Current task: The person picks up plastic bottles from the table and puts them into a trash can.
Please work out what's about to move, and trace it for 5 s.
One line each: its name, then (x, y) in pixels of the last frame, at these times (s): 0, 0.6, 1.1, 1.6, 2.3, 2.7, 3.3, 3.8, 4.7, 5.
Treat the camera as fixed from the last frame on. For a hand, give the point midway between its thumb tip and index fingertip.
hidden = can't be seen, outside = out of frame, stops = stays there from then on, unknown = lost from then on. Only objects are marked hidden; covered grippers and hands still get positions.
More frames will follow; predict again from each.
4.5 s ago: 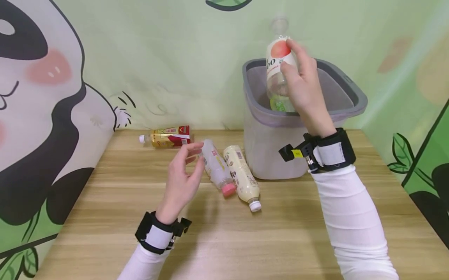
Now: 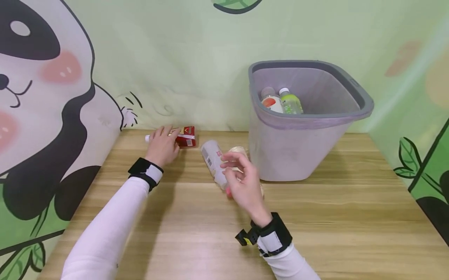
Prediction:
red and gold bottle: (174, 137) (175, 137) (179, 141) (180, 148) (181, 148) (187, 145) (216, 156) (223, 158) (228, 161) (227, 156)
left hand: (180, 137) (180, 138) (182, 141) (184, 148) (185, 148) (189, 141) (210, 146) (215, 149) (213, 153) (211, 152)
right hand: (223, 161) (222, 161) (224, 160) (222, 160) (226, 159) (228, 157) (232, 152) (232, 147) (227, 152) (227, 150)

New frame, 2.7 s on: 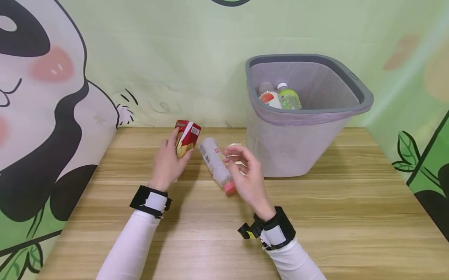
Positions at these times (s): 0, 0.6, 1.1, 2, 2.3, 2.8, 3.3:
red and gold bottle: (184, 143) (214, 154) (220, 156) (226, 159) (225, 154) (226, 118) (267, 65)
left hand: (187, 139) (208, 144) (213, 146) (210, 150) (208, 149) (209, 147) (218, 143)
right hand: (226, 155) (230, 149) (230, 144) (225, 149) (224, 147) (224, 117) (270, 60)

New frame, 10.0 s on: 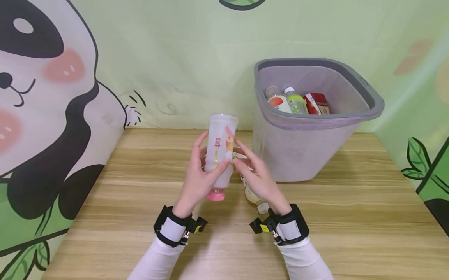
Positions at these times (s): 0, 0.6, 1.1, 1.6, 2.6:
translucent bottle with pink cap: (220, 154) (227, 156) (230, 156) (232, 148) (307, 58)
right hand: (232, 149) (232, 148) (232, 150) (232, 143) (303, 58)

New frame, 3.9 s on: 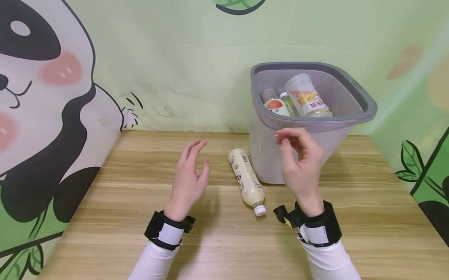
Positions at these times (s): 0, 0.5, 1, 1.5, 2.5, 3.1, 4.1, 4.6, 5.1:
cream milk tea bottle: (247, 180) (247, 180) (243, 173) (242, 174) (238, 180) (237, 180) (234, 174) (235, 163) (241, 131)
left hand: (206, 149) (205, 154) (207, 159) (205, 158) (205, 158) (208, 160) (203, 153) (202, 150) (214, 150)
right hand: (274, 137) (252, 156) (235, 165) (234, 172) (241, 180) (238, 181) (231, 168) (233, 155) (245, 123)

